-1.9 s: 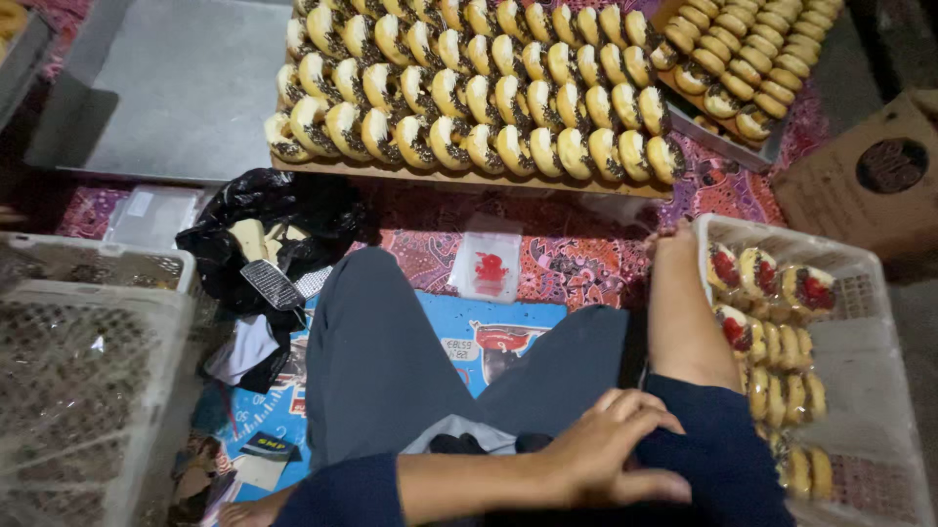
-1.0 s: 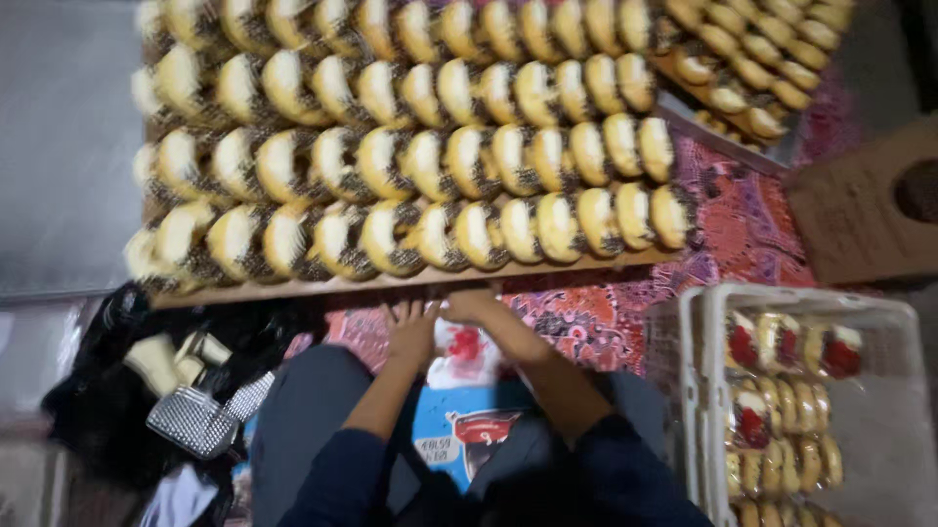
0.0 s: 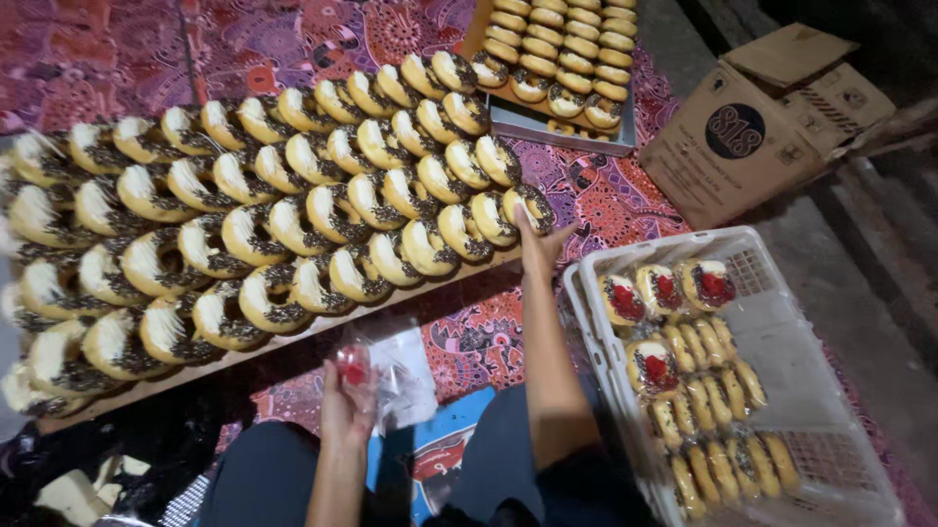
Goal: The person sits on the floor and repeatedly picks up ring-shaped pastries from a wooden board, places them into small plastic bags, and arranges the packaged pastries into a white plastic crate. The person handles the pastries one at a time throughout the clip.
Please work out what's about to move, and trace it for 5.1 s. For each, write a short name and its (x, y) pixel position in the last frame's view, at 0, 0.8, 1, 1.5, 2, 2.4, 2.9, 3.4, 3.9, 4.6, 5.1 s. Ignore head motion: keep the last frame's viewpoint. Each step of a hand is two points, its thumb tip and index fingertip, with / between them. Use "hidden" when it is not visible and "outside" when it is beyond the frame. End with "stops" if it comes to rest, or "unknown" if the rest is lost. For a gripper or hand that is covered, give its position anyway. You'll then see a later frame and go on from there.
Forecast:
ring pastry with cream and chocolate sprinkles: (529, 211) (556, 428) (558, 417) (530, 395) (530, 395) (537, 394) (470, 405) (409, 397) (420, 433) (318, 453) (245, 467)
small clear plastic bag with red logo: (363, 375) (415, 427) (433, 427) (505, 412) (509, 406) (492, 401) (416, 373) (382, 403) (405, 442) (302, 463) (231, 477)
left hand: (326, 365)/(345, 356) (371, 404)/(391, 384) (389, 394)/(402, 375) (478, 377)/(493, 378) (480, 372)/(491, 375) (460, 362)/(482, 359) (392, 360)/(414, 344) (396, 383)/(406, 368) (401, 433)/(378, 395) outside outside/(216, 520)
right hand: (516, 210)/(582, 221) (546, 467)/(637, 418) (531, 440)/(606, 414) (564, 425)/(585, 401) (543, 424)/(580, 358) (513, 416)/(582, 365) (461, 446)/(550, 365) (388, 442)/(465, 339) (421, 406)/(411, 397) outside (297, 451)/(295, 453)

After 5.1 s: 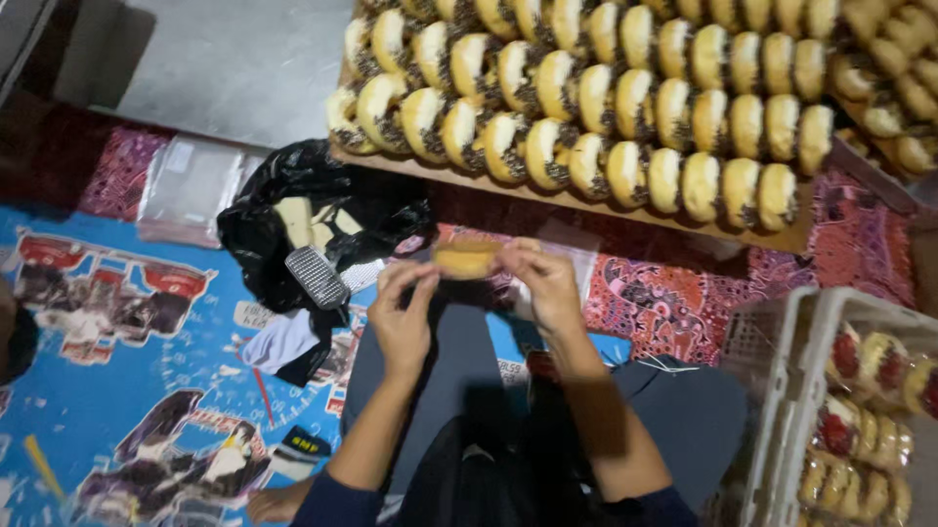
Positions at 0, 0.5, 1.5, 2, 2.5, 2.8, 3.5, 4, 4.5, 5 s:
ring pastry with cream and chocolate sprinkles: (466, 259) (443, 299) (669, 268) stops
ring pastry with cream and chocolate sprinkles: (775, 196) (775, 196) (775, 196) (775, 196) (775, 196) (799, 203) (697, 312) (586, 275) (615, 357) (613, 391)
small clear plastic bag with red logo: (466, 259) (443, 298) (669, 268) stops
small clear plastic bag with red logo: (565, 266) (565, 266) (556, 275) (562, 288) (536, 258) (543, 265) (593, 247) (589, 270) (616, 349) (614, 384)
left hand: (436, 289)/(436, 283) (420, 320)/(418, 312) (543, 278)/(539, 228) (540, 290)/(545, 237) (524, 233)/(545, 241) (526, 239)/(544, 247) (565, 228)/(595, 226) (605, 267)/(604, 257) (601, 324)/(614, 312) (602, 334)/(622, 337)
right hand: (510, 272)/(501, 274) (484, 307)/(486, 304) (554, 318)/(575, 272) (543, 267)/(542, 255) (743, 250)/(785, 232) (782, 217)/(875, 201) (670, 323)/(839, 303) (635, 313)/(710, 271) (655, 319)/(653, 303) (645, 385)/(637, 340)

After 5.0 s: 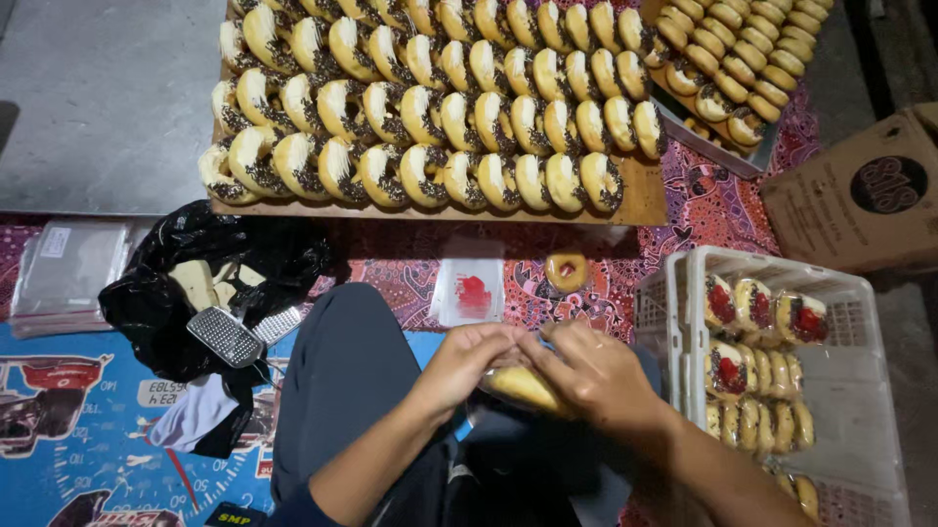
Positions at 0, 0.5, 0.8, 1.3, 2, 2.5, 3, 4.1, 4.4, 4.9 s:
ring pastry with cream and chocolate sprinkles: (566, 269) (566, 269) (566, 269) (566, 269) (605, 343) (643, 412) hidden hidden hidden hidden
ring pastry with cream and chocolate sprinkles: (525, 388) (539, 409) (483, 385) (408, 354) (574, 276) (648, 405) (763, 371) (770, 365) stops
small clear plastic bag with red logo: (566, 269) (566, 269) (566, 269) (566, 269) (605, 343) (643, 412) hidden hidden hidden hidden
small clear plastic bag with red logo: (522, 381) (536, 404) (525, 435) (408, 353) (574, 276) (648, 406) (762, 371) (770, 365) stops
left hand: (507, 339)/(527, 337) (531, 381)/(544, 382) (500, 429)/(519, 415) (368, 357)/(375, 352) (564, 277)/(553, 273) (621, 351)/(634, 373) (638, 361)/(643, 321) (370, 284)/(361, 271) (457, 292)/(435, 271) (454, 308)/(443, 259)
right hand: (546, 374)/(526, 333) (546, 385)/(546, 353) (564, 389)/(566, 362) (445, 326)/(432, 326) (575, 269)/(575, 259) (672, 437)/(675, 376) (787, 384)/(807, 382) (567, 320)/(565, 298) (496, 273)/(507, 265) (445, 266)/(442, 236)

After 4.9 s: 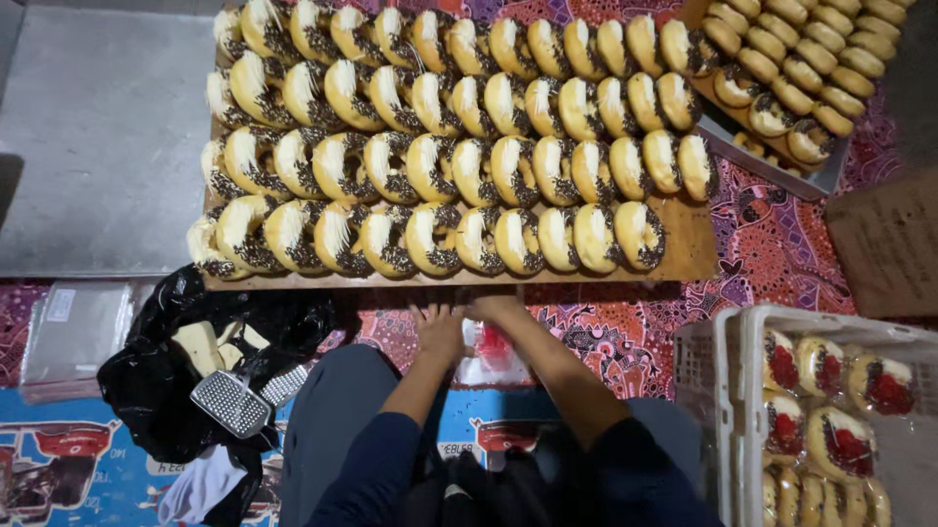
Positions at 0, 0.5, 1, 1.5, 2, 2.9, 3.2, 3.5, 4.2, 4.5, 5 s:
ring pastry with cream and chocolate sprinkles: (639, 234) (639, 234) (637, 233) (679, 253) (589, 391) (536, 494) outside outside (370, 426) (384, 426) (575, 315)
small clear plastic bag with red logo: (491, 346) (480, 353) (355, 389) (449, 346) (518, 342) (536, 481) outside outside (370, 425) (385, 426) (575, 315)
left hand: (473, 355)/(459, 300) (441, 322)/(431, 312) (319, 362)/(346, 351) (422, 328)/(443, 320) (492, 330)/(518, 313) (508, 425)/(527, 415) outside outside (344, 468)/(342, 469) (361, 453)/(356, 440) (478, 346)/(467, 297)
right hand: (461, 307)/(458, 273) (480, 395)/(477, 361) (617, 241)/(699, 206) (629, 258)/(724, 281) (578, 425)/(710, 388) (570, 441)/(562, 417) (607, 449)/(597, 402) outside/(496, 518) (423, 431)/(423, 431) (428, 416)/(428, 410) (525, 315)/(530, 301)

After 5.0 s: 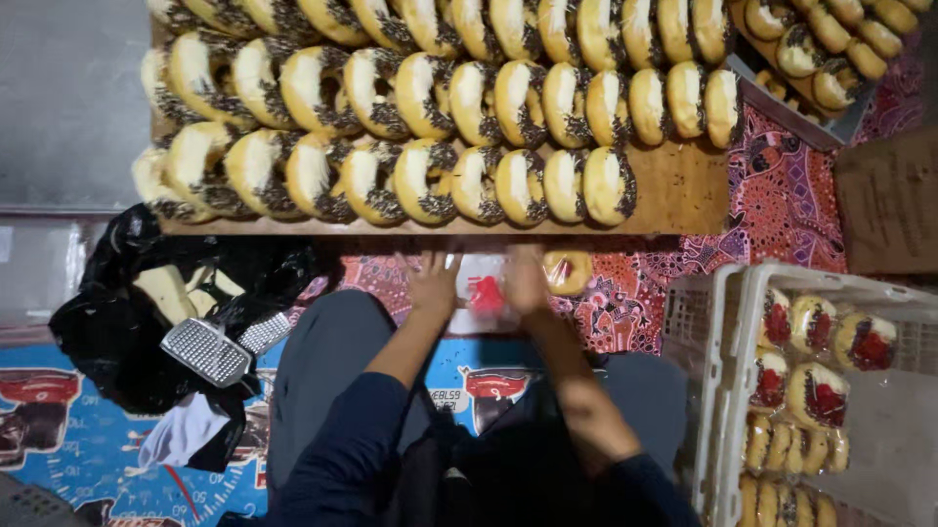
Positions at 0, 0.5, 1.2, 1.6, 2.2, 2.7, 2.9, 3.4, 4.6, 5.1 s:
ring pastry with cream and chocolate sprinkles: (608, 186) (608, 186) (605, 191) (646, 202) (589, 346) (511, 329) (528, 398) outside (475, 331) (588, 267)
small clear plastic bag with red logo: (481, 293) (480, 296) (471, 288) (425, 297) (513, 273) (506, 321) (523, 384) outside (475, 331) (588, 267)
small clear plastic bag with red logo: hidden hidden hidden (486, 287) (486, 287) (486, 287) (486, 287) (486, 287) (486, 287) (486, 307)
left hand: (468, 302)/(457, 252) (454, 288)/(445, 253) (447, 259)/(463, 271) (408, 275)/(439, 274) (486, 262)/(520, 257) (508, 306)/(527, 295) (486, 330)/(514, 318) (497, 475)/(508, 462) (414, 383)/(396, 345) (473, 320)/(455, 254)
right hand: (516, 272)/(522, 258) (469, 280)/(481, 276) (603, 204)/(675, 187) (608, 217)/(707, 239) (554, 362)/(690, 321) (546, 366)/(619, 309) (547, 362)/(540, 342) (591, 403)/(584, 381) (486, 322)/(490, 298) (458, 271)/(456, 252)

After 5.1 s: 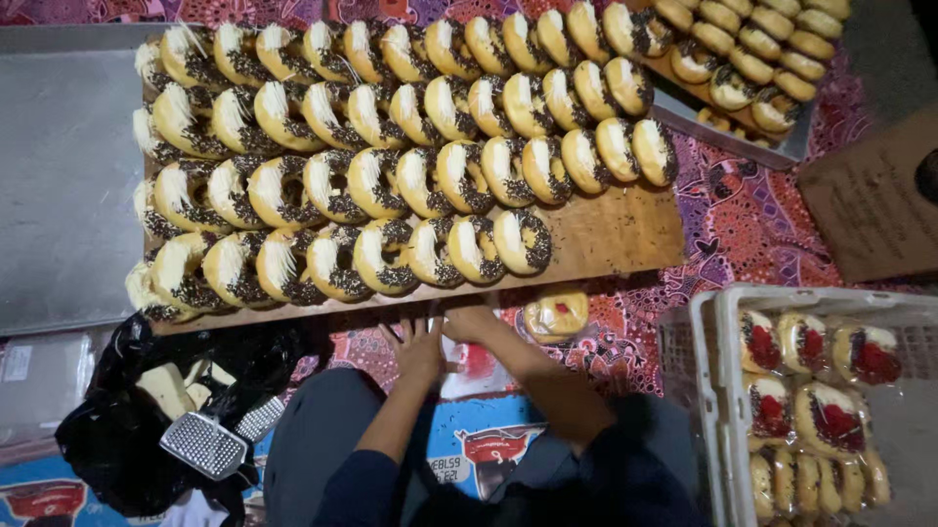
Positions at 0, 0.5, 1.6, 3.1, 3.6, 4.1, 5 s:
ring pastry with cream and chocolate sprinkles: (520, 242) (520, 242) (507, 422) outside outside outside (569, 322)
small clear plastic bag with red logo: (473, 360) (453, 370) (409, 347) outside outside outside (564, 321)
left hand: (460, 374)/(437, 311) (414, 345)/(428, 341) (383, 346)/(422, 330) (442, 487)/(459, 480) (442, 520)/(456, 501) outside (536, 335)/(528, 322)
right hand: (443, 327)/(439, 308) (469, 360)/(470, 344) (490, 419)/(572, 367) (516, 517)/(504, 487) (543, 496)/(551, 438) outside/(466, 525) (560, 331)/(568, 317)

